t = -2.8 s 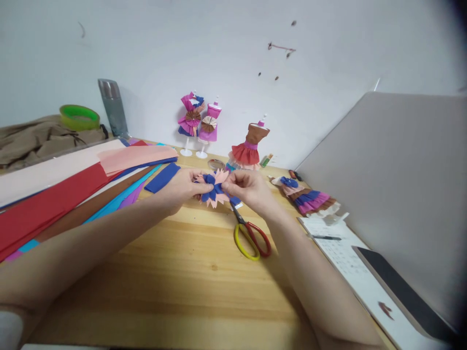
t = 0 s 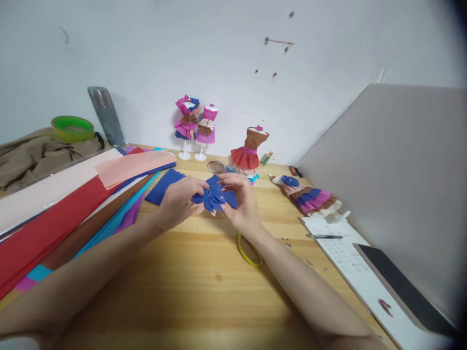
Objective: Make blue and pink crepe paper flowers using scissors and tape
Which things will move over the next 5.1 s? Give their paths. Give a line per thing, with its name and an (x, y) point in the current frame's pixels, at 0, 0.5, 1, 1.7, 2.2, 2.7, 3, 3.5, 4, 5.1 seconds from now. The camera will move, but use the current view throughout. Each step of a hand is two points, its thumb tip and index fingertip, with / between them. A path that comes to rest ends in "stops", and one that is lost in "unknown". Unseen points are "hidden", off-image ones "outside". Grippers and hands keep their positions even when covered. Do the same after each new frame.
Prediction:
blue and pink crepe paper flower: (210, 199) (214, 204) (213, 207) (212, 204) (212, 206) (216, 204) (213, 201) (211, 203) (209, 204) (192, 236)
left hand: (205, 201)/(200, 201) (206, 203)/(198, 211) (208, 201)/(205, 206) (210, 204)/(207, 208) (211, 205)/(209, 209) (213, 199)/(213, 202) (214, 200)/(214, 190) (215, 201)/(213, 203) (211, 203)/(205, 206) (172, 177)/(172, 183)
right hand: (217, 200)/(222, 188) (223, 200)/(220, 198) (218, 207)/(214, 206) (217, 210)/(207, 206) (222, 207)/(215, 207) (218, 198)/(221, 204) (213, 197)/(221, 200) (211, 197)/(218, 203) (209, 199)/(214, 203) (207, 217)/(206, 218)

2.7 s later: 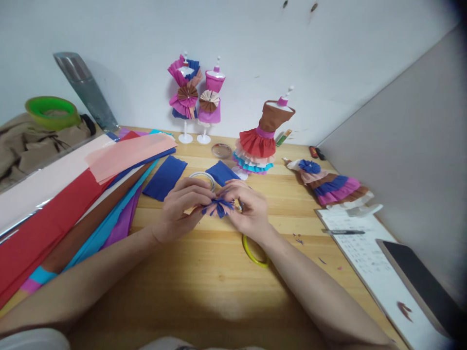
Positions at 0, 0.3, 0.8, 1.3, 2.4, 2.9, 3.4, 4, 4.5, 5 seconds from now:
blue and pink crepe paper flower: (217, 206) (214, 200) (212, 202) (210, 200) (191, 236) stops
white tape roll: (201, 181) (201, 181) (201, 181) (201, 181) (201, 181) (202, 184) (214, 179) (212, 183) (210, 185) (212, 191)
left hand: (213, 204)/(213, 208) (215, 201)/(215, 189) (216, 203)/(213, 204) (212, 202)/(205, 204) (168, 168)/(168, 175) (192, 188)/(193, 194) (192, 176)/(192, 180) (201, 191)/(204, 196) (200, 186)/(197, 194) (201, 192)/(197, 199)
right hand: (218, 204)/(223, 208) (213, 199)/(223, 201) (211, 198)/(219, 202) (210, 198)/(216, 200) (209, 214)/(207, 215) (225, 194)/(214, 189) (223, 188)/(213, 181) (222, 191)/(212, 182) (220, 195)/(210, 185) (213, 201)/(210, 186)

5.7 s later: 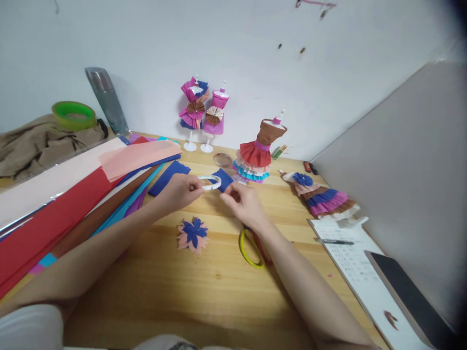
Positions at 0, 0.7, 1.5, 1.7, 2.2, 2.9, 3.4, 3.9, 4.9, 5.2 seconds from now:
white tape roll: (209, 183) (214, 175) (215, 181) (216, 182) (214, 187) (215, 185) (221, 185) (217, 184) (201, 185) (201, 185)
scissors with red and yellow handles: (252, 243) (252, 243) (244, 226) (240, 219) (251, 231) (244, 245) (229, 218) (229, 220) (258, 250) (258, 250)
small piece of white tape: hidden hidden hidden hidden hidden hidden hidden (205, 189) (210, 195) (213, 196)
left hand: (199, 189)/(196, 196) (198, 180)/(197, 184) (201, 185)/(198, 189) (200, 187)/(198, 192) (199, 191)/(197, 199) (204, 191)/(201, 195) (208, 192)/(207, 197) (204, 191)/(202, 199) (210, 195)/(206, 199) (213, 195)/(210, 201)
right hand: (222, 192)/(228, 198) (244, 202)/(252, 211) (243, 237)/(240, 218) (235, 217)/(234, 215) (238, 223)/(243, 230) (235, 249)/(236, 238) (233, 207)/(219, 219) (215, 223)/(217, 223) (241, 219)/(237, 215) (216, 200)/(214, 202)

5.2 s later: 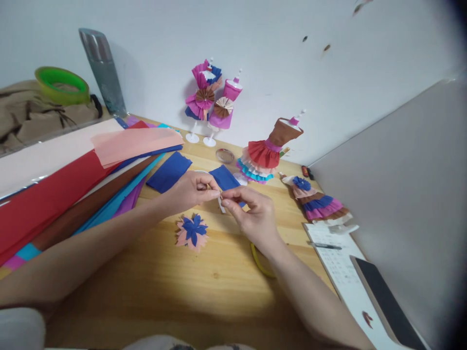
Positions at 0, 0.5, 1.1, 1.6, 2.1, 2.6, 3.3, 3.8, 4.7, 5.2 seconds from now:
small piece of white tape: (220, 194) (225, 197) (240, 191) (227, 197) (227, 200) (230, 197) (230, 204) (207, 227) hidden hidden
left hand: (220, 194)/(216, 199) (223, 198)/(220, 203) (221, 190)/(220, 191) (228, 198)/(229, 199) (225, 199)/(225, 205) (216, 199)/(219, 205) (221, 197)/(223, 197) (186, 226)/(184, 236) (190, 234)/(191, 245) (192, 235)/(186, 244)
right hand: (224, 199)/(221, 201) (227, 196)/(230, 201) (243, 196)/(239, 203) (232, 201)/(227, 208) (230, 199)/(227, 207) (233, 204)/(231, 205) (237, 210)/(237, 219) (206, 230)/(211, 231) (204, 232)/(198, 232) (199, 235)/(194, 231)

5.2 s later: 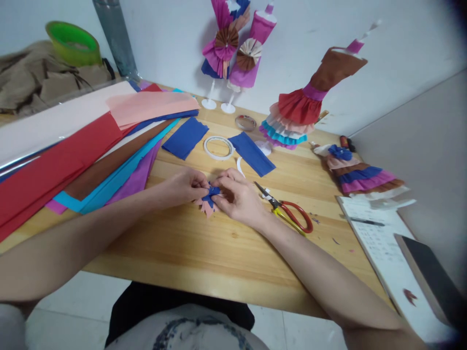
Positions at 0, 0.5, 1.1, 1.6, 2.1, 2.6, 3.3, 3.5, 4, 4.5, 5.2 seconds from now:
blue and pink crepe paper flower: (209, 197) (207, 195) (220, 190) (218, 188) (217, 195) (218, 196) (216, 198) (218, 198) (218, 197) (223, 194) (224, 195)
left hand: (209, 193)/(203, 201) (209, 190)/(206, 196) (213, 186)/(207, 197) (221, 197)/(221, 185) (222, 191)/(214, 203) (222, 188)/(213, 206) (225, 190)/(212, 203) (224, 184)/(219, 195) (225, 195)/(216, 189) (216, 195)/(213, 195) (212, 198)/(208, 208)
right hand: (216, 195)/(211, 191) (219, 196)/(209, 181) (225, 189)/(226, 172) (223, 191)/(229, 171) (221, 197)/(226, 168) (227, 187)/(229, 168) (214, 203)/(219, 169) (215, 201)/(220, 168) (217, 197)/(220, 168) (226, 201)/(236, 173) (235, 203)/(245, 172)

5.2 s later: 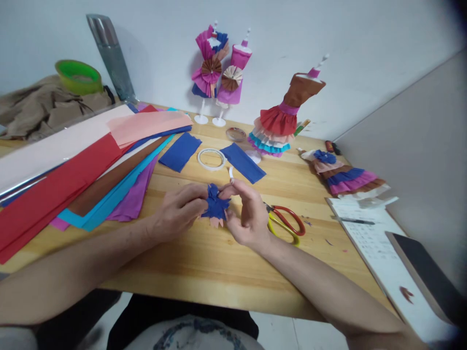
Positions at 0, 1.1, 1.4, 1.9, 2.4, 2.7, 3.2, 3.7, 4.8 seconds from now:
left hand: (205, 207)/(202, 217) (203, 204)/(204, 215) (202, 204)/(205, 214) (213, 216)/(208, 222) (211, 212)/(207, 218) (211, 211)/(207, 217) (210, 212)/(208, 217) (210, 211)/(206, 217) (205, 203)/(213, 205)
right hand: (226, 211)/(230, 183) (224, 199)/(230, 179) (226, 202)/(231, 181) (220, 206)/(225, 180) (225, 198)/(229, 179) (224, 201)/(228, 181) (230, 212)/(234, 185) (219, 217)/(212, 207) (211, 214)/(212, 207)

